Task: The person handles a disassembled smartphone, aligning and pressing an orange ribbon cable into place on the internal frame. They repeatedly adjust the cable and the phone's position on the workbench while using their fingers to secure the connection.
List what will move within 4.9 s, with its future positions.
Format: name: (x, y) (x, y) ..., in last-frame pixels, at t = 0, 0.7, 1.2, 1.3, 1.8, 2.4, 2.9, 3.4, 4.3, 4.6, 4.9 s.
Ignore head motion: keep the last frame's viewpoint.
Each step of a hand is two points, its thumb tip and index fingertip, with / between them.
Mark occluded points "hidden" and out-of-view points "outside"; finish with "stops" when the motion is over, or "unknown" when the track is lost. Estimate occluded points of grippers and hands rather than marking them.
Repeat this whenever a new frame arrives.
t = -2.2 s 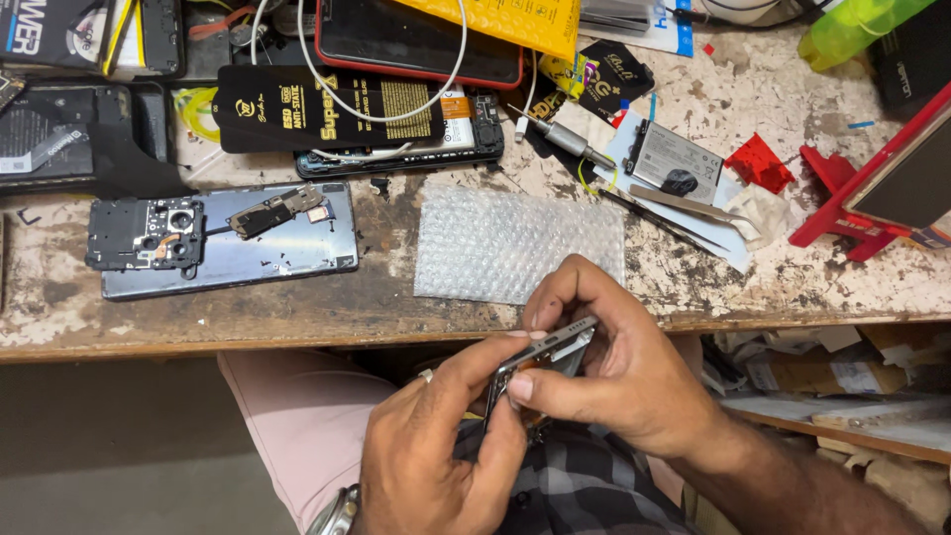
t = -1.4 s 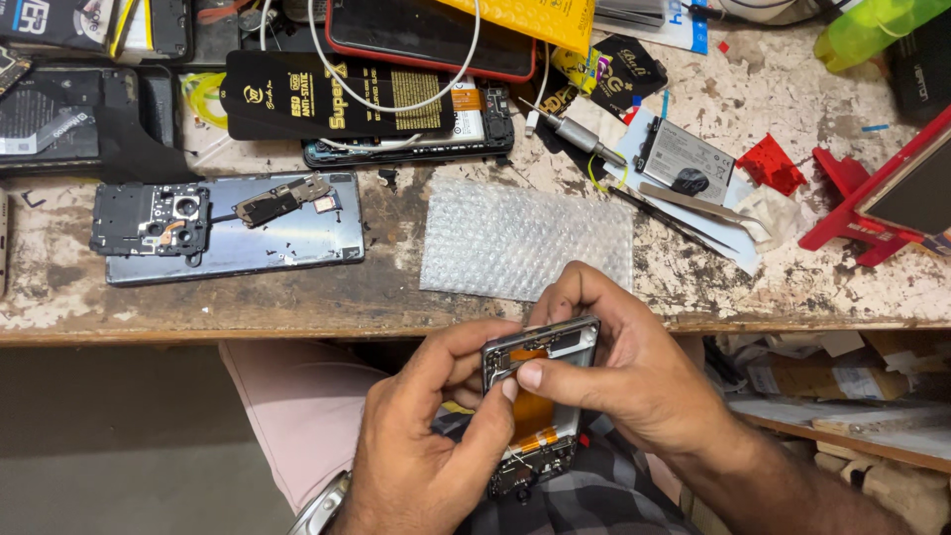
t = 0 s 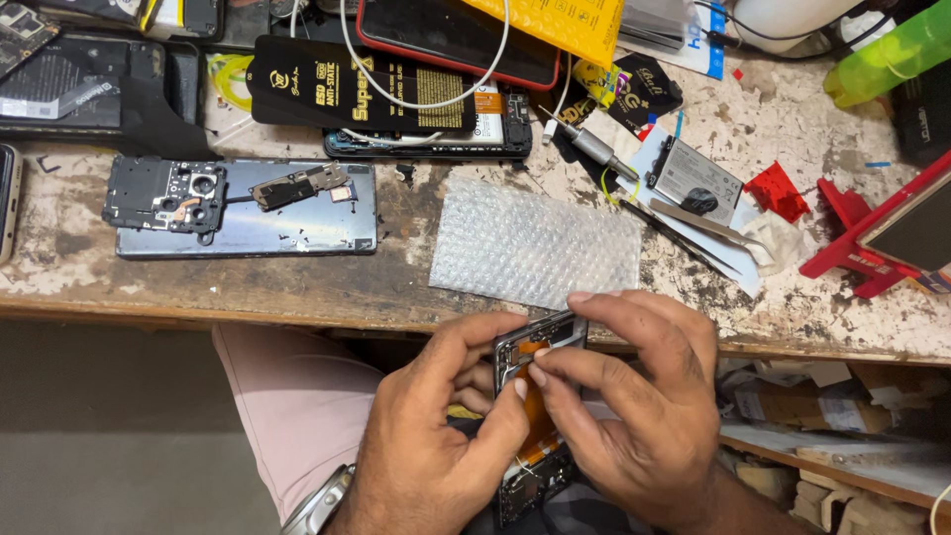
opened smartphone frame with orange ribbon cable: (533, 413) (540, 404) (542, 405) (543, 405) (549, 412) (549, 427) (549, 422) (555, 396) (570, 415) (549, 276) (530, 244)
left hand: (519, 392)/(517, 319) (526, 401)/(529, 328) (527, 400)/(530, 329) (522, 404)/(531, 328) (527, 398)/(533, 332) (523, 397)/(528, 325) (529, 393)/(532, 325) (536, 398)/(540, 329) (535, 399)/(544, 324) (494, 261)/(454, 184) (491, 249)/(467, 171)
right hand: (536, 373)/(552, 357) (548, 379)/(568, 358) (556, 385)/(573, 368) (553, 382)/(574, 357) (559, 379)/(572, 311) (557, 381)/(570, 315) (554, 368)/(565, 313) (558, 367)/(570, 317) (562, 381)/(559, 313) (557, 352)/(604, 208) (543, 330)/(550, 221)

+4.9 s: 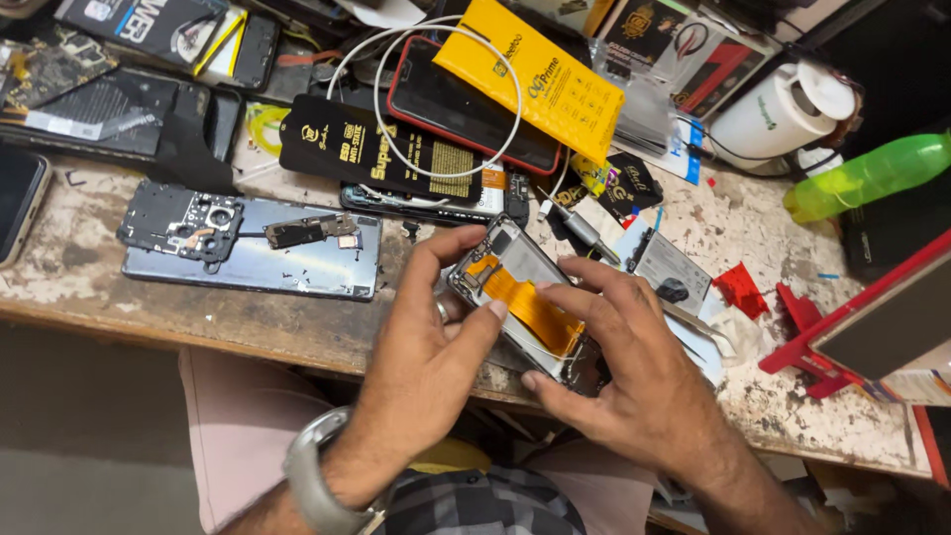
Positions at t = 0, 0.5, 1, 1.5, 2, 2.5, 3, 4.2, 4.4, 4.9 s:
opened smartphone frame with orange ribbon cable: (529, 309) (519, 316) (499, 305) (503, 302) (508, 305) (509, 305) (507, 302) (547, 314) (550, 318) (567, 333)
left hand: (494, 310)/(481, 238) (453, 337)/(449, 290) (451, 333)/(452, 285) (453, 332)/(450, 280) (453, 333)/(452, 278) (452, 331)/(448, 276) (456, 333)/(451, 274) (465, 339)/(471, 285) (464, 332)/(466, 277) (487, 306)/(491, 247)
right hand: (532, 390)/(549, 291) (529, 397)/(528, 313) (483, 389)/(477, 298) (491, 373)/(480, 314) (504, 378)/(489, 301) (497, 377)/(481, 301) (490, 372)/(471, 304) (568, 392)/(597, 281) (571, 405)/(606, 277) (587, 402)/(618, 287)

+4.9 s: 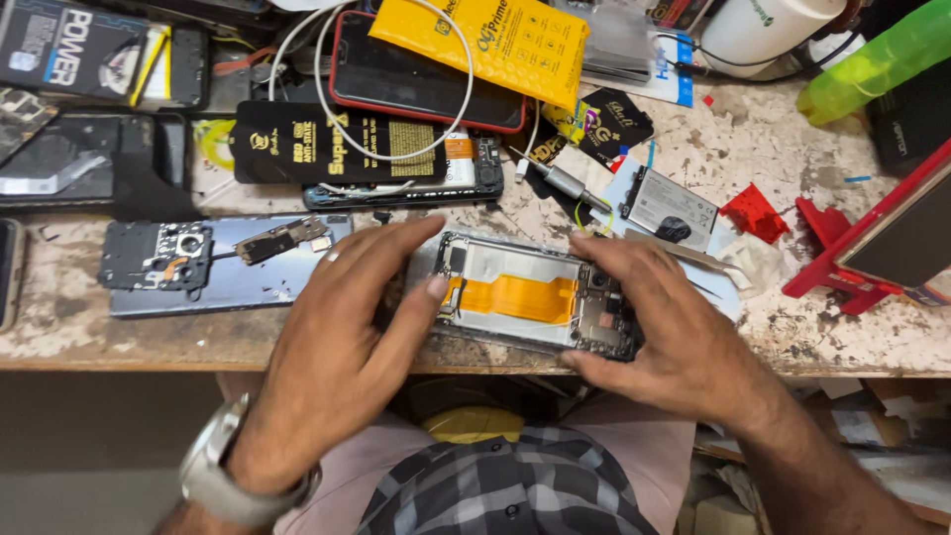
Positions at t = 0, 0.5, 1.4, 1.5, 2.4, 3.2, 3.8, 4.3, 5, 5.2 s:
opened smartphone frame with orange ribbon cable: (530, 300) (546, 305) (474, 299) (452, 298) (9, 457) (57, 457) (95, 442) (99, 445) (91, 447) (90, 446)
small black phone speaker module: (279, 239) (279, 239) (279, 239) (279, 239) (257, 241) hidden hidden hidden (273, 248) (284, 242)
left hand: (432, 290)/(428, 226) (496, 268)/(485, 213) (418, 346)/(427, 295) (396, 353)/(401, 299) outside outside/(7, 454) outside/(48, 445) outside/(60, 442) outside/(55, 444) outside/(56, 442)
right hand: (571, 365)/(581, 241) (581, 364)/(600, 251) (636, 330)/(673, 252) (613, 336)/(636, 268) (242, 273)/(237, 228) (244, 285)/(200, 268) (241, 296)/(210, 276) (233, 286)/(238, 255) (236, 298)/(231, 271) (245, 295)/(250, 268)

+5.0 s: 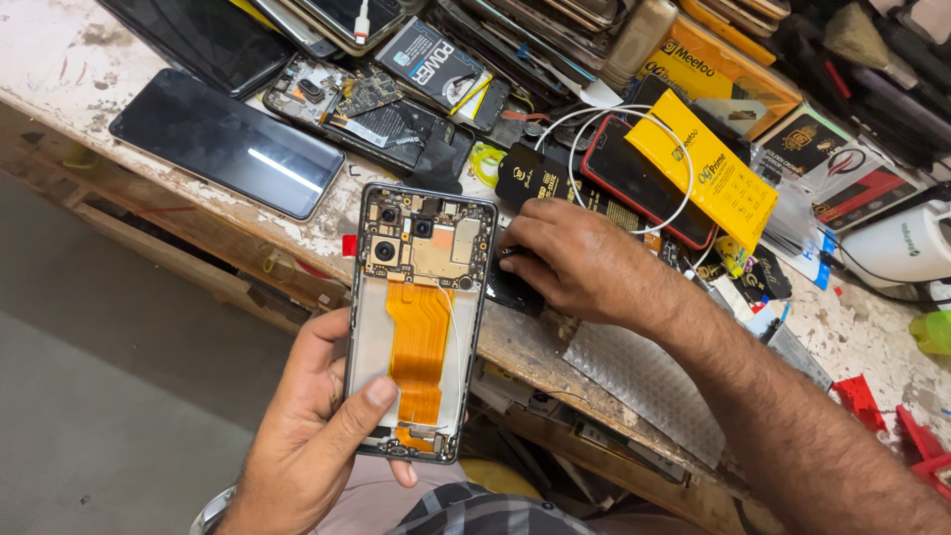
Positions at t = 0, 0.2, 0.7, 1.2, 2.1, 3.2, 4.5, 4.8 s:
opened smartphone frame with orange ribbon cable: (418, 322) (421, 321) (422, 317) (570, 319) (663, 330) (654, 322) (646, 322) (654, 322)
small black phone speaker module: (513, 251) (519, 251) (536, 238) (716, 287) (657, 423) (679, 416) stops
left hand: (381, 384)/(382, 312) (385, 383)/(386, 310) (389, 383)/(384, 300) (532, 376)/(527, 303) (630, 377)/(623, 315) (643, 410)/(623, 311) (642, 419)/(627, 318) (637, 422)/(615, 317)
right hand: (507, 271)/(509, 252) (509, 272)/(517, 256) (519, 254)/(513, 226) (728, 301)/(752, 280) (665, 456)/(679, 423) (692, 456)/(722, 421) (678, 442)/(681, 413) (686, 440)/(723, 408)

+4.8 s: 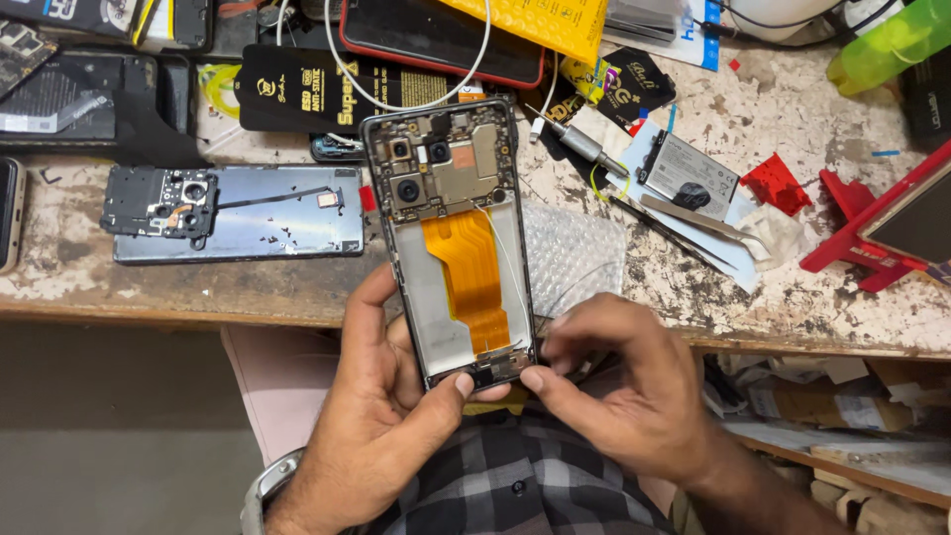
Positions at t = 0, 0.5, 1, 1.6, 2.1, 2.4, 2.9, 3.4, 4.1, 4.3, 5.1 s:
opened smartphone frame with orange ribbon cable: (453, 247) (464, 257) (469, 252) (493, 269) (488, 269) (487, 268) (475, 255) (477, 254) (456, 246) (459, 249) (472, 269)
small black phone speaker module: (490, 370) (485, 374) (494, 373) (503, 385) (499, 388) (496, 384) (490, 372) (494, 375) (495, 369) (500, 377) (505, 390)
left hand: (459, 383)/(409, 258) (460, 384)/(418, 258) (466, 385)/(420, 257) (479, 398)/(440, 270) (475, 398)/(443, 267) (473, 396)/(436, 266) (463, 385)/(427, 258) (465, 383)/(427, 258) (462, 380)/(415, 255) (465, 382)/(420, 257) (468, 393)/(429, 267)
right hand: (531, 375)/(558, 326) (532, 394)/(530, 352) (570, 309)/(584, 282) (523, 252)/(523, 227) (524, 251)/(514, 223) (519, 252)/(508, 207) (575, 293)/(578, 276) (617, 315)/(629, 292) (566, 364)/(560, 346) (553, 354)/(542, 338) (555, 351)/(546, 335)

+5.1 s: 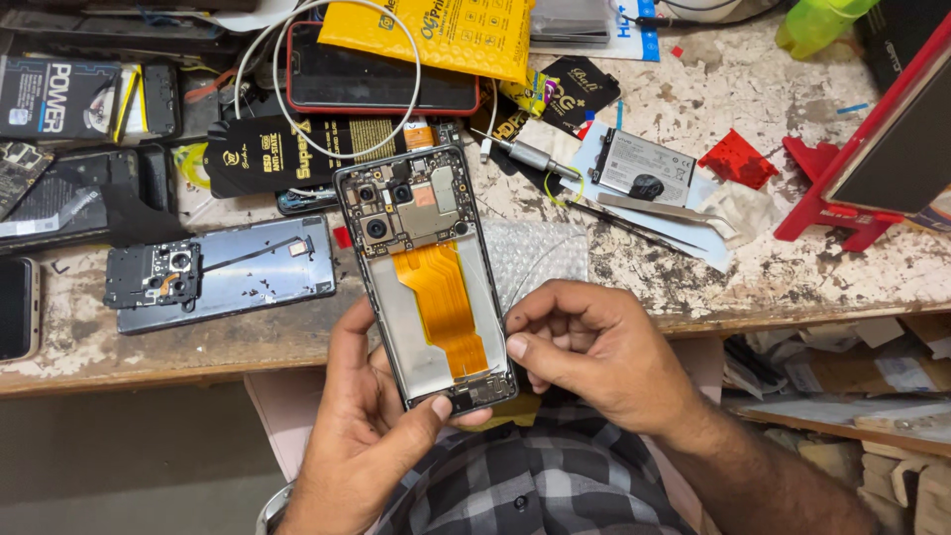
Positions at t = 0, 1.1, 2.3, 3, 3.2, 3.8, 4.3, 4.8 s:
opened smartphone frame with orange ribbon cable: (426, 284) (416, 271) (399, 258) (460, 263) (463, 268) (451, 265) stops
small black phone speaker module: (475, 392) (474, 376) (484, 349) (554, 285) (554, 288) (544, 286) stops
left hand: (438, 401)/(389, 289) (444, 391)/(382, 284) (459, 359)/(400, 286) (487, 384)/(471, 319) (461, 379)/(474, 327) (525, 334)/(509, 279) (535, 331)/(526, 271) (508, 333)/(494, 286)
right hand: (519, 347)/(511, 333) (515, 373)/(505, 332) (509, 342)/(504, 298) (556, 262)/(543, 229) (560, 264)/(545, 230) (559, 267)/(560, 236) (566, 273)/(561, 248) (564, 276)/(565, 249)

